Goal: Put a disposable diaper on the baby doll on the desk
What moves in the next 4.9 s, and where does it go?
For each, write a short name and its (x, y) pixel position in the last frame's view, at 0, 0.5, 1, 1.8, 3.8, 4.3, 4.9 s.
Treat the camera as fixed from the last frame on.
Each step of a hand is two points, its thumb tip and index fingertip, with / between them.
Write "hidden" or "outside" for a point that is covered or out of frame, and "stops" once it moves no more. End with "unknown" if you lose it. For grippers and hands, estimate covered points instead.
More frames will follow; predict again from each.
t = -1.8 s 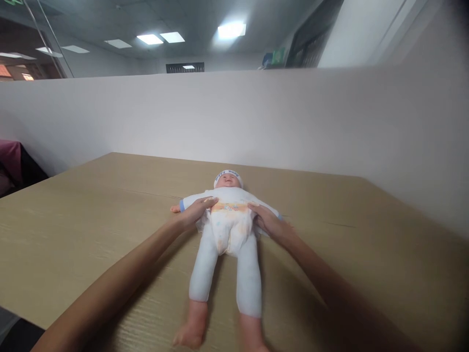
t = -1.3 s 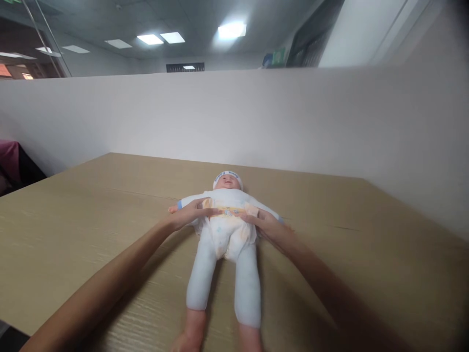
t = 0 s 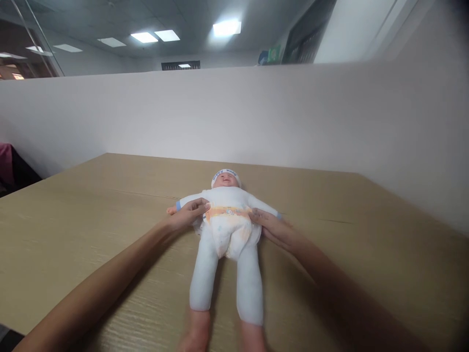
white disposable diaper with orange print: (230, 230) (228, 231) (232, 240) (230, 238) (230, 234) (230, 234) (224, 234)
left hand: (211, 205)/(210, 211) (210, 207)/(208, 213) (257, 224)/(257, 219) (254, 233)/(252, 215) (238, 216)/(246, 194) (226, 209)/(232, 197) (193, 228)/(188, 225)

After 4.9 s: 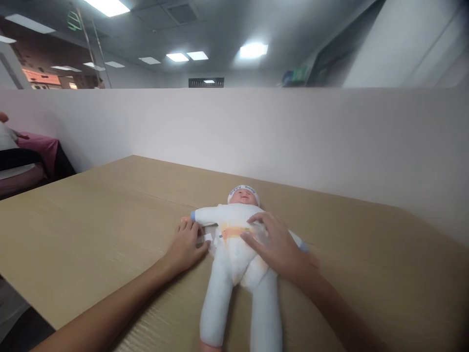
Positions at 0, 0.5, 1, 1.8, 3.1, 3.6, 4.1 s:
left hand: (207, 241)/(202, 237) (207, 235)/(203, 230) (202, 229)/(200, 225) (207, 221)/(206, 221) (223, 226)/(220, 223) (229, 228)/(228, 229) (231, 225)/(231, 226)
right hand: (244, 232)/(249, 223) (219, 230)/(216, 221) (216, 225)/(215, 221) (222, 241)/(220, 227) (239, 234)/(234, 222) stops

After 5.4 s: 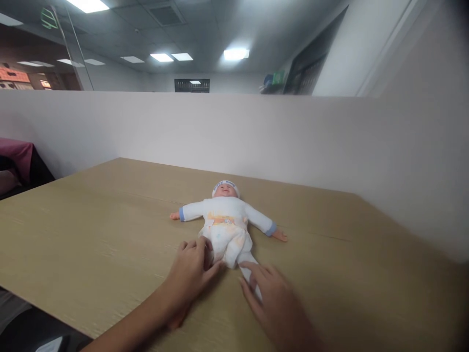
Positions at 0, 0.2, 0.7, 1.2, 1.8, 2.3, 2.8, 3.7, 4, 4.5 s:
left hand: (220, 261)/(210, 257) (218, 253)/(211, 259) (218, 249)/(216, 251) (213, 249)/(207, 245) (213, 249)/(201, 240) (214, 258)/(207, 237) (211, 258)/(208, 233) (210, 258)/(211, 218) (211, 258)/(210, 220) (214, 255)/(205, 236)
right hand: (245, 278)/(240, 271) (229, 264)/(232, 260) (231, 259)/(229, 254) (229, 256)/(241, 248) (234, 254)/(244, 247) (232, 258)/(241, 251) (234, 257)/(245, 253) (235, 259)/(244, 253) (234, 260)/(245, 253) (234, 258)/(247, 249)

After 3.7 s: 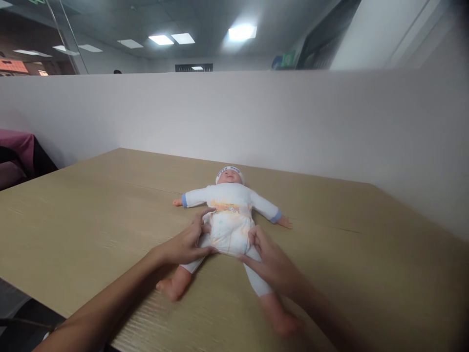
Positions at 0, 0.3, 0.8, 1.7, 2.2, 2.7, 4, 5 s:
left hand: (215, 251)/(216, 209) (217, 251)/(215, 211) (219, 248)/(210, 227) (225, 241)/(223, 240) (226, 245)/(220, 245) (223, 255)/(220, 243) (223, 254)/(222, 244) (217, 253)/(220, 245)
right hand: (243, 252)/(253, 246) (241, 253)/(254, 246) (242, 251)/(255, 242) (235, 244)/(234, 243) (236, 250)/(233, 241) (234, 254)/(235, 250) (237, 254)/(235, 250) unknown

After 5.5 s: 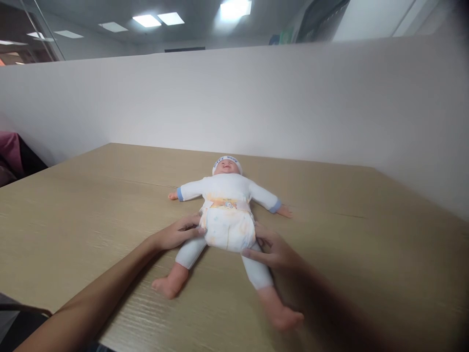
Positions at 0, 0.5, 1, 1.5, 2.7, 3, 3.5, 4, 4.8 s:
left hand: (207, 231)/(213, 236) (208, 230)/(217, 227) (212, 236)/(219, 224) (215, 250)/(214, 240) (217, 251)/(218, 240) (215, 252)/(217, 240) (212, 254)/(218, 237) (208, 247)/(217, 234) (200, 227)/(212, 229)

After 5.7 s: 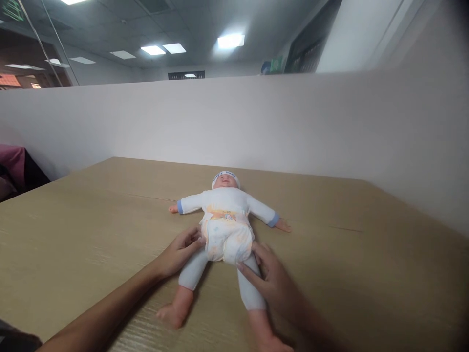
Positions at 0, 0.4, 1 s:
left hand: (207, 239)/(211, 240) (193, 222)/(194, 226) (195, 208)/(194, 197)
right hand: (240, 261)/(243, 261) (257, 252)/(259, 250) (259, 215)/(259, 205)

